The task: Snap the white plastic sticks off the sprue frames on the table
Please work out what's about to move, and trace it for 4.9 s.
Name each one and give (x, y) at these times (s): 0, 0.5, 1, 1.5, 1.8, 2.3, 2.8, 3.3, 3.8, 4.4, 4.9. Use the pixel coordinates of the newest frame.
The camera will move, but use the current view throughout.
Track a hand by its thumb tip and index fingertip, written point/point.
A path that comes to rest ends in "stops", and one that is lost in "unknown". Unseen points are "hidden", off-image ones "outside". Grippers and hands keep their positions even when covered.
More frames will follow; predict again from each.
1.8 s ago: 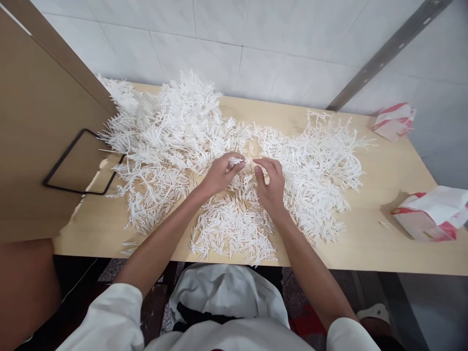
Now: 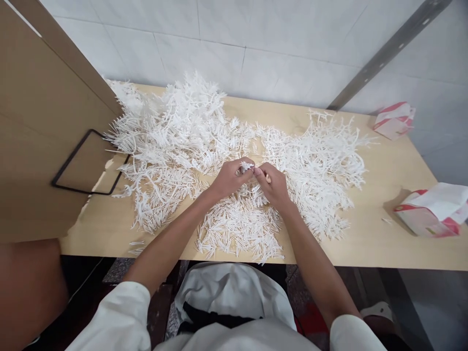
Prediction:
white plastic sprue frame with sticks: (246, 174) (253, 179) (231, 163) (244, 171) (244, 172) (237, 174) (241, 174) (235, 173) (241, 176) (239, 170) (244, 177)
left hand: (254, 169)/(254, 169) (257, 175)/(257, 175) (238, 153)/(237, 158) (253, 168)/(252, 169) (247, 169)/(249, 170) (234, 158)/(235, 162) (251, 163)/(248, 166) (242, 159)/(241, 163) (253, 166)/(248, 170) (249, 160)/(242, 155) (261, 169)/(254, 170)
right hand: (256, 171)/(255, 176) (262, 173)/(264, 185) (259, 178)/(254, 183) (251, 174)/(251, 179) (249, 174)/(248, 178) (259, 184)/(260, 194) (251, 171)/(248, 168) (259, 181)/(257, 187) (249, 174)/(251, 180) (267, 165)/(264, 155) (262, 165)/(259, 166)

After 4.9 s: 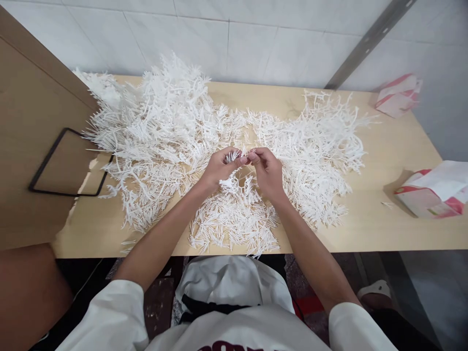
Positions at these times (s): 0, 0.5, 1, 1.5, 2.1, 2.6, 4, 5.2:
white plastic sprue frame with sticks: (234, 168) (238, 166) (239, 167) (240, 165) (239, 170) (242, 164) (244, 168) (245, 174)
left hand: (250, 158)/(245, 159) (249, 158)/(245, 158) (244, 163)/(240, 168) (245, 158)/(246, 153) (248, 167)/(244, 140) (247, 156)/(239, 163) (244, 159)/(240, 167) (238, 164)/(235, 172)
right hand: (252, 154)/(249, 155) (263, 147)/(256, 144) (247, 160)/(247, 165) (251, 156)/(245, 151) (239, 165)/(240, 165) (250, 156)/(249, 157) (246, 157)/(241, 155) (253, 161)/(255, 174)

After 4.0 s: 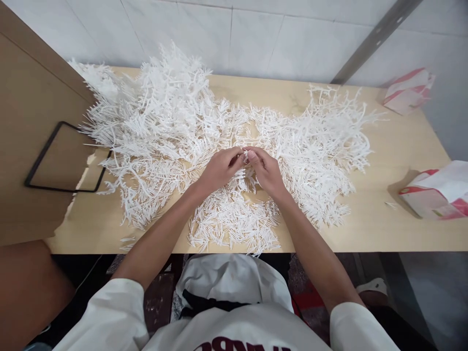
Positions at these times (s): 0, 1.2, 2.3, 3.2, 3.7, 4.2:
left hand: (245, 157)/(241, 164) (239, 161)/(235, 170) (244, 156)/(242, 162) (242, 154)/(243, 146) (244, 150)/(239, 153) (250, 158)/(238, 165)
right hand: (248, 155)/(242, 152) (255, 159)/(257, 172) (246, 163)/(243, 154) (252, 157)/(248, 140) (250, 160)/(251, 151) (248, 158)/(247, 158)

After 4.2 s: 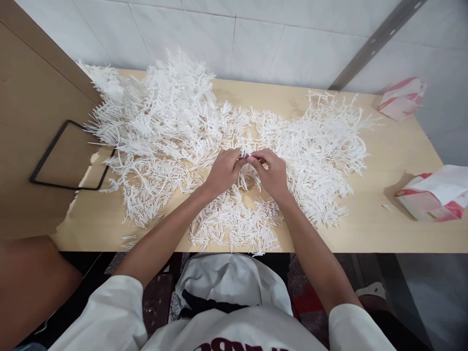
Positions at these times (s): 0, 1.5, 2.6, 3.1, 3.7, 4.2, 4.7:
left hand: (251, 159)/(240, 166) (250, 161)/(245, 165) (245, 161)/(240, 166) (243, 155)/(242, 159) (244, 153)/(241, 157) (253, 163)/(246, 159) (252, 162)/(245, 165)
right hand: (249, 159)/(248, 159) (252, 157)/(247, 152) (251, 161)/(250, 168) (244, 163)/(244, 163) (250, 158)/(247, 153) (248, 160)/(247, 160) (249, 162)/(247, 165)

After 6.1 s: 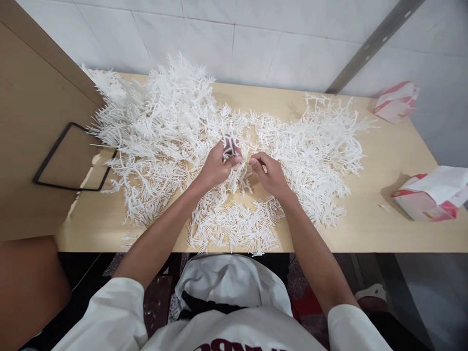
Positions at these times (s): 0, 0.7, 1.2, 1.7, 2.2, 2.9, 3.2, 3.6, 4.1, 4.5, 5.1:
white plastic sprue frame with sticks: (235, 160) (231, 159) (236, 159) (244, 155) (247, 165) (246, 164) (246, 166) (247, 168) (248, 169) (246, 165) (246, 171)
left hand: (246, 156)/(238, 151) (239, 153)/(238, 148) (236, 140)/(247, 133) (234, 143)/(231, 129) (251, 161)/(251, 156) (245, 158)/(246, 151) (246, 159)/(247, 157) (246, 161)/(248, 162) (241, 159)/(244, 162) (246, 155)/(246, 155) (247, 163)/(247, 166)
right hand: (251, 160)/(249, 165) (247, 164)/(248, 175) (244, 163)/(242, 155) (261, 152)/(259, 146) (253, 160)/(249, 156) (250, 160)/(246, 152) (250, 161)/(248, 159) (250, 161)/(247, 162) (256, 161)/(253, 167) (251, 157)/(246, 150) (250, 161)/(251, 168)

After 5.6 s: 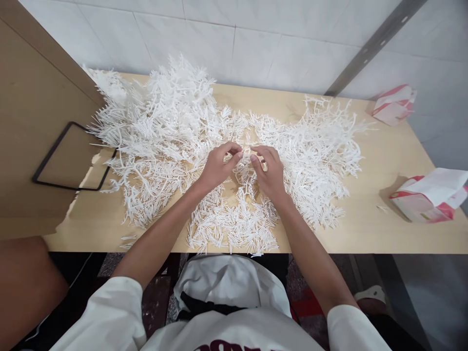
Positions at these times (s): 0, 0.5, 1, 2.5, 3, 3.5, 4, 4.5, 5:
left hand: (242, 154)/(242, 155) (246, 163)/(247, 164) (244, 157)/(245, 163) (246, 159)/(244, 159) (247, 162)/(244, 165) (252, 165)/(246, 166) (253, 161)/(245, 163) (241, 150)/(239, 151) (248, 157)/(243, 160)
right hand: (254, 158)/(250, 150) (250, 167)/(246, 167) (251, 166)/(250, 174) (251, 161)/(249, 154) (245, 166)/(246, 167) (251, 163)/(250, 169) (246, 163)/(247, 168) (250, 159)/(247, 153) (245, 166)/(246, 162)

